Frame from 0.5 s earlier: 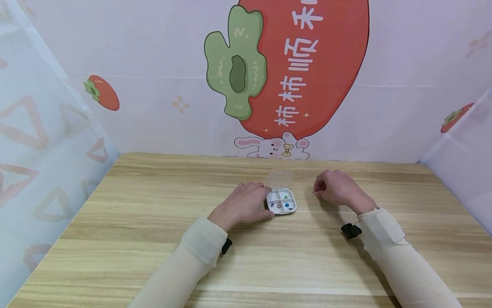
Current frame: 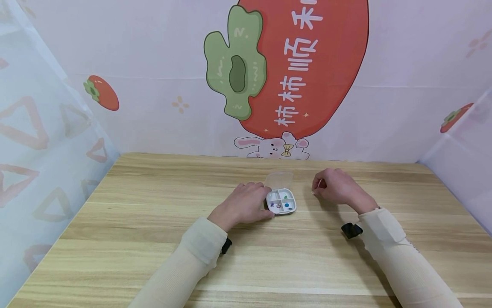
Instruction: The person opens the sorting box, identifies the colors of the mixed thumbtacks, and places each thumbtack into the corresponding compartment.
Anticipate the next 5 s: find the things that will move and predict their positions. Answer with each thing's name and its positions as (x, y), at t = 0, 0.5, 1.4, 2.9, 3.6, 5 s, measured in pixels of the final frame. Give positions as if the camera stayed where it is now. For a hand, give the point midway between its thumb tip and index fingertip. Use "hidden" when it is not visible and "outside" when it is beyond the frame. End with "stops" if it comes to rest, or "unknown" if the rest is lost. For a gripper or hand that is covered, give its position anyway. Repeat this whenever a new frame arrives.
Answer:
green thumbtack: hidden hidden (316, 190) (298, 187) (292, 188) (288, 190)
right hand: (313, 193) (312, 193) (312, 193) (295, 190) (289, 192) (284, 195)

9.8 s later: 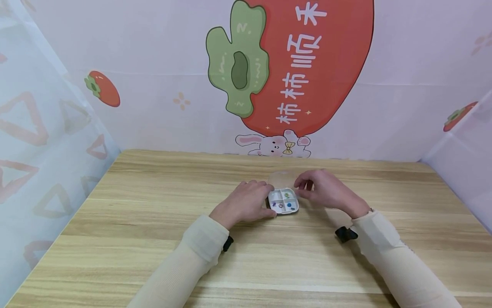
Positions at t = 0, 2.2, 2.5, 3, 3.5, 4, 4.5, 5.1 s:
pink thumbtack: hidden hidden hidden hidden (310, 184) (309, 181) (305, 182) (300, 176)
right hand: (293, 193) (316, 190) (316, 188) (312, 187) (308, 188) (305, 183) (302, 185) (296, 180)

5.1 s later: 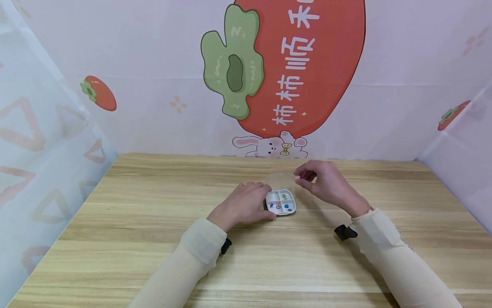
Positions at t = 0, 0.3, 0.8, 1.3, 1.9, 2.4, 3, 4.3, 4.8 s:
pink thumbtack: (297, 177) (292, 179) (286, 183) (282, 187) (280, 191) (279, 192) (279, 193) stops
right hand: (292, 180) (288, 183) (282, 188) (277, 191) (275, 194) (275, 195) (275, 197) stops

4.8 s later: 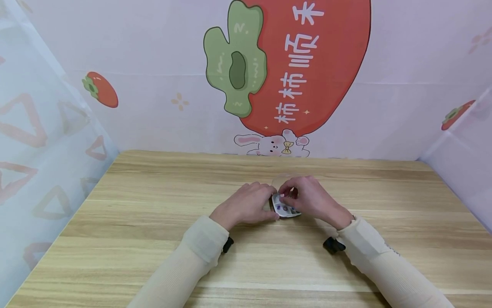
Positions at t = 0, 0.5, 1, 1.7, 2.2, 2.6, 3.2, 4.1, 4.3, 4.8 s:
right hand: (276, 199) (276, 199) (278, 198) (290, 189) (308, 184) (311, 190) (312, 191) (309, 183) stops

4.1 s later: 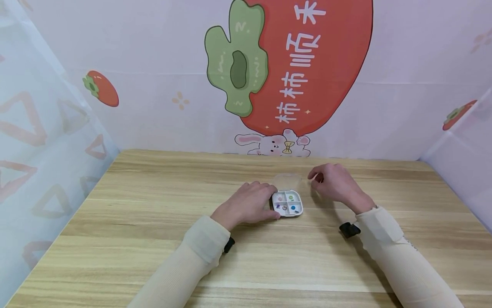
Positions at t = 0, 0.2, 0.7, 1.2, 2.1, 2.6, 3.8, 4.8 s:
pale pink thumbtack: hidden hidden hidden (310, 186) (305, 184) (305, 182) (307, 178) (297, 178)
right hand: (310, 183) (309, 184) (308, 186) (308, 187) (302, 187) (302, 184) (303, 182) (292, 182)

